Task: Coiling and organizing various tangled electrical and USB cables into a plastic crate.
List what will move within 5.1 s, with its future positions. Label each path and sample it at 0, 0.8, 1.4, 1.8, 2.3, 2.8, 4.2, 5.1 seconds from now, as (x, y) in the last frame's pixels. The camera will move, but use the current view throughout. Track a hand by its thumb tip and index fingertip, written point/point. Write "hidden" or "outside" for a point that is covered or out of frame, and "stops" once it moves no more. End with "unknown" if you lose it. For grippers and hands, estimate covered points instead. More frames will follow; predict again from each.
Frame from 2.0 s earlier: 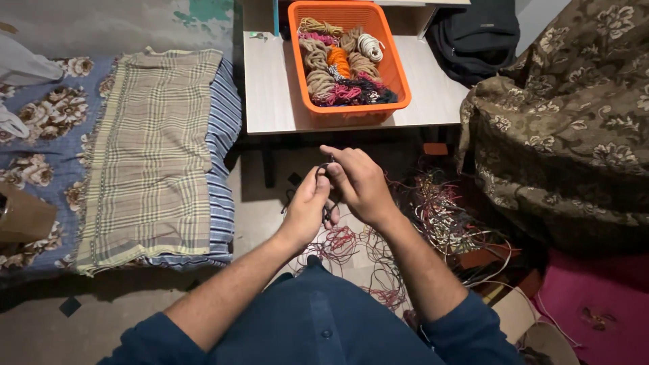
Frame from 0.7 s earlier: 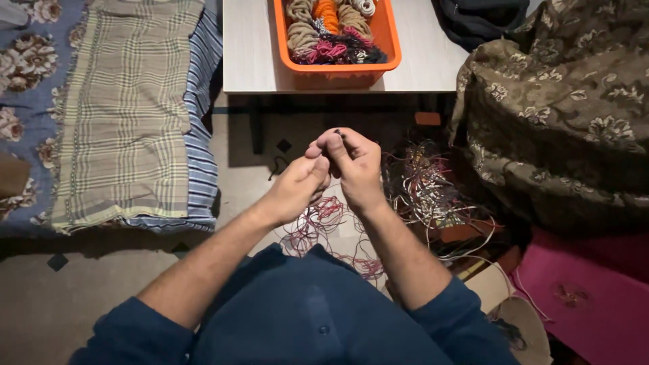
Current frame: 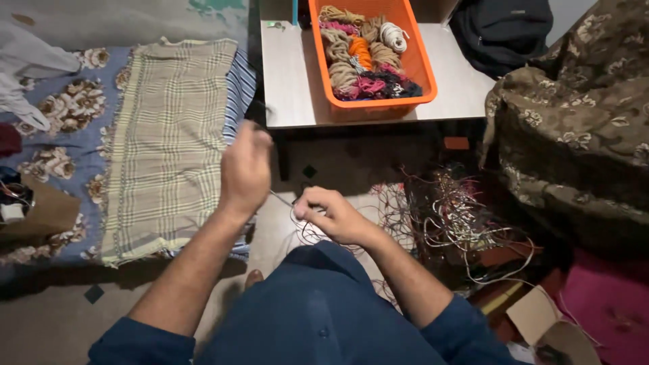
black cable: (258, 120) (289, 158) (299, 158) (319, 170) (254, 89) (278, 165) (234, 99) (52, 101)
left hand: (254, 125)/(259, 140) (287, 169)/(295, 175) (302, 166)/(311, 160) (317, 188)/(315, 185) (245, 100)/(255, 120) (271, 172)/(271, 190) (219, 115)/(238, 130) (43, 110)/(75, 125)
right hand: (300, 212)/(300, 215) (289, 139)/(299, 142) (301, 134)/(288, 124) (327, 132)/(313, 134) (272, 205)/(265, 199) (298, 160)/(299, 160) (333, 143)/(335, 140) (428, 179)/(411, 196)

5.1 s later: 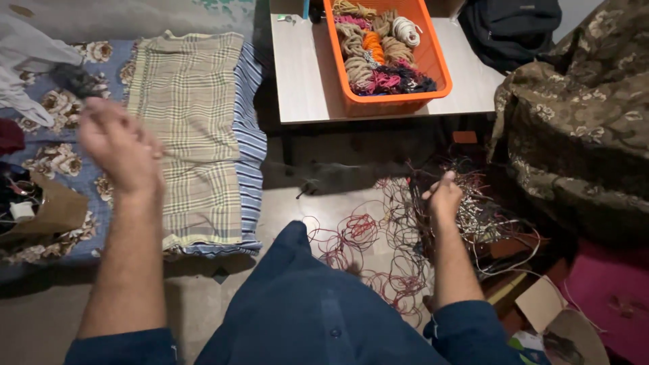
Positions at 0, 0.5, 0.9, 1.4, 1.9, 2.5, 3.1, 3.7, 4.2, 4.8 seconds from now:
black cable: (83, 91) (94, 99) (246, 125) (261, 128) (321, 176) (335, 174) (348, 170) (355, 175) (279, 67) (253, 105)
left hand: (81, 101)/(111, 117) (96, 107)/(120, 123) (245, 133)/(258, 148) (262, 137)/(270, 151) (313, 182)/(312, 203) (329, 182)/(322, 203) (354, 172)/(344, 168) (352, 186)/(345, 184) (292, 88)/(300, 106) (266, 118)/(273, 129)
right hand: (452, 171)/(433, 188) (445, 210)/(441, 210) (356, 215)/(371, 193) (301, 224)/(297, 221) (333, 176)/(342, 168) (348, 158)/(339, 157) (364, 144)/(351, 158) (377, 133)/(364, 152) (308, 188)/(294, 187) (324, 230)/(296, 222)

